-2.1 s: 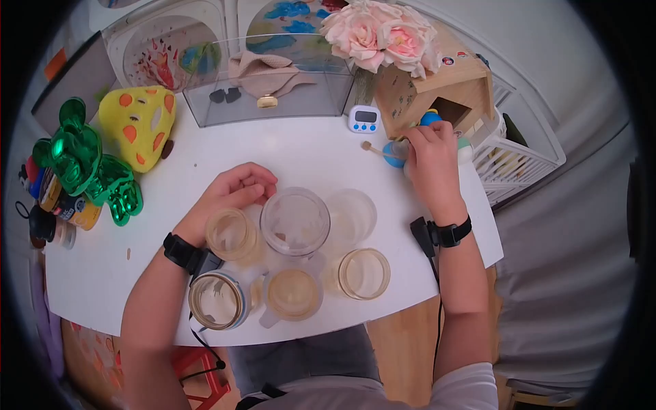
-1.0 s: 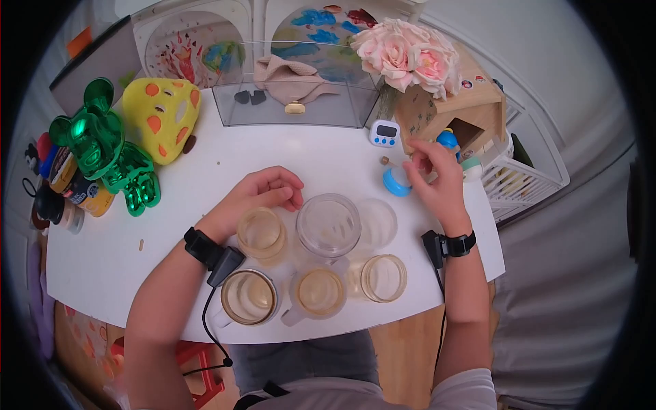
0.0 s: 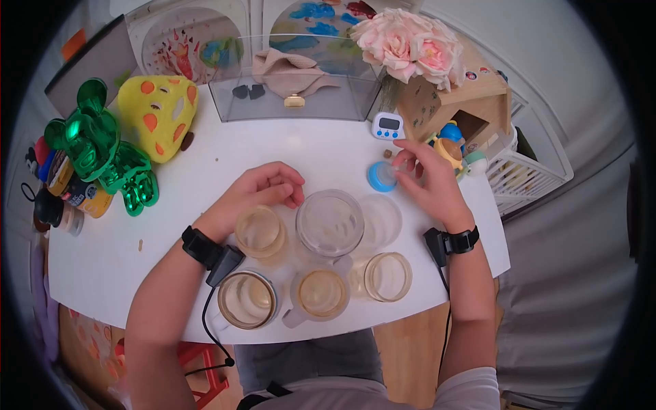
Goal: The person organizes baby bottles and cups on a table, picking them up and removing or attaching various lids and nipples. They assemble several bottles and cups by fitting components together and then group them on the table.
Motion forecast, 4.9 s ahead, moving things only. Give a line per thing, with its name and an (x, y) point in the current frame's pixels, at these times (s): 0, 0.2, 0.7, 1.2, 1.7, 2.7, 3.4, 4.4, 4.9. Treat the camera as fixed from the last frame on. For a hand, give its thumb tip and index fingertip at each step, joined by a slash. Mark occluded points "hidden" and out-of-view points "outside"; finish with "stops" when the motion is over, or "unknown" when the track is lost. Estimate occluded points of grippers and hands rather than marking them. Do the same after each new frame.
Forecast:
right hand: (402, 173)/(397, 144) (399, 176)/(396, 146) (398, 179)/(396, 148) (401, 177)/(395, 147) (408, 170)/(401, 142) (402, 182)/(387, 155) (400, 181)/(387, 153) (413, 179)/(400, 172) (418, 181)/(397, 177)

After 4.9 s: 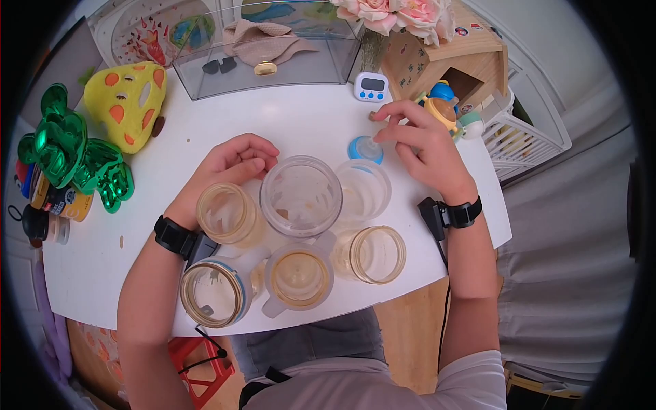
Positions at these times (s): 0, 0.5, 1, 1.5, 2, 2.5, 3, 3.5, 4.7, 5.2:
right hand: (407, 144)/(384, 140) (406, 146)/(382, 141) (399, 143)/(381, 141) (397, 145)/(379, 141) (393, 148)/(377, 144) (393, 151)/(374, 146) (394, 151)/(379, 148) (394, 143)/(382, 139) (384, 146)/(382, 138) (382, 148)/(383, 140)

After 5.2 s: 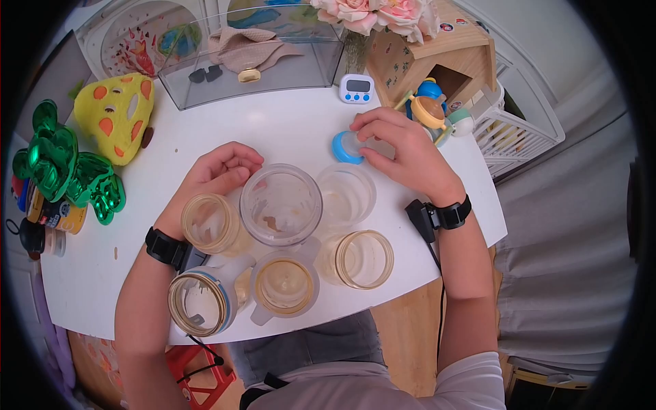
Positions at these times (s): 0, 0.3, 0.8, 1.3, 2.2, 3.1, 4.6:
right hand: (368, 150)/(368, 142) (368, 153)/(367, 143) (367, 154)/(366, 142) (367, 154)/(364, 142) (366, 154)/(360, 139) (366, 154)/(362, 137) (381, 143)/(360, 139)

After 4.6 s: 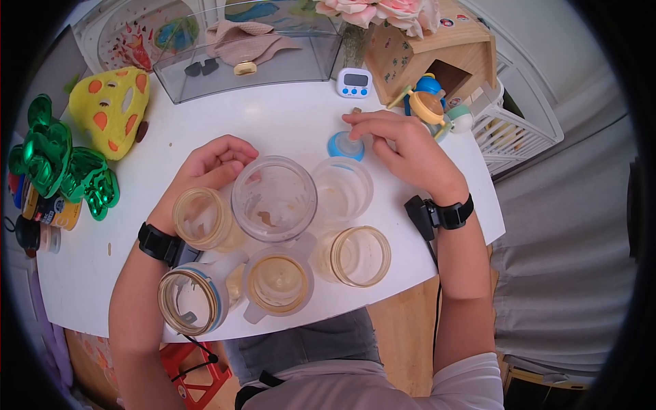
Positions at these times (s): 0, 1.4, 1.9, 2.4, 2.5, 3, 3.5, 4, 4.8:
baby bottle nipple with blue collar: (346, 146) (347, 148) (347, 147) (347, 148) (347, 150) (350, 141) (290, 121) (251, 140) (249, 141)
left hand: (248, 166)/(254, 155) (249, 168)/(254, 155) (249, 167)/(254, 155) (249, 167)/(254, 155) (249, 167)/(254, 155) (245, 168)/(254, 157) (240, 154)/(255, 139) stops
right hand: (379, 138)/(357, 133) (374, 148)/(357, 140) (374, 149)/(357, 141) (373, 151)/(356, 144) (371, 153)/(355, 147) (378, 146)/(365, 144) (311, 136)/(300, 126) (279, 143)/(268, 135) (287, 137)/(268, 133)

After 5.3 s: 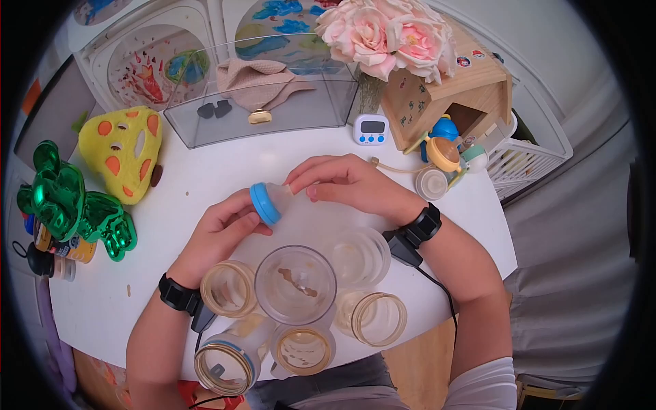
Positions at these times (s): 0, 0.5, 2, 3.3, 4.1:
baby bottle nipple with blue collar: (269, 202) (267, 202) (256, 200) (332, 181) (330, 182)
right hand: (310, 197)/(291, 194) (312, 198)/(289, 193) (315, 199)/(294, 193) (355, 165)/(352, 160) (347, 170)/(340, 168)

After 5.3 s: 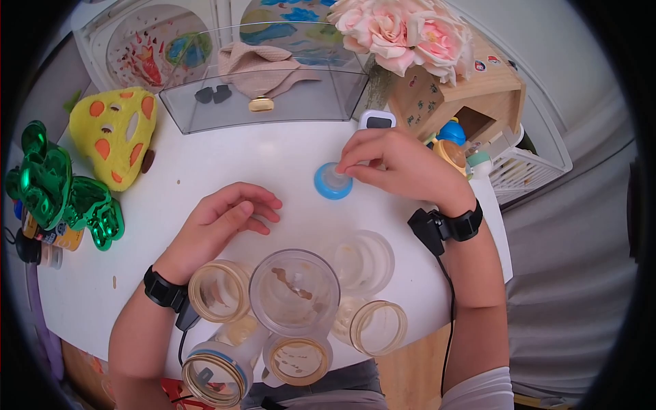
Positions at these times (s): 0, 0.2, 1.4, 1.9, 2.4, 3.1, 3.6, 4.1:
baby bottle nipple with blue collar: (333, 179) (333, 179) (332, 180) (335, 182) (284, 188) (265, 203) (258, 202) hidden
left hand: (252, 201)/(272, 198) (252, 202)/(273, 199) (255, 206)/(273, 205) (256, 208)/(272, 207) (262, 216)/(269, 180) (272, 231)/(274, 179) (263, 217)/(267, 181) unknown
right hand: (355, 173)/(344, 170) (353, 175)/(342, 172) (347, 187)/(343, 178) (344, 191)/(348, 187) (318, 206)/(299, 190) (306, 222)/(278, 211) (313, 214)/(279, 198) (318, 208)/(284, 196)

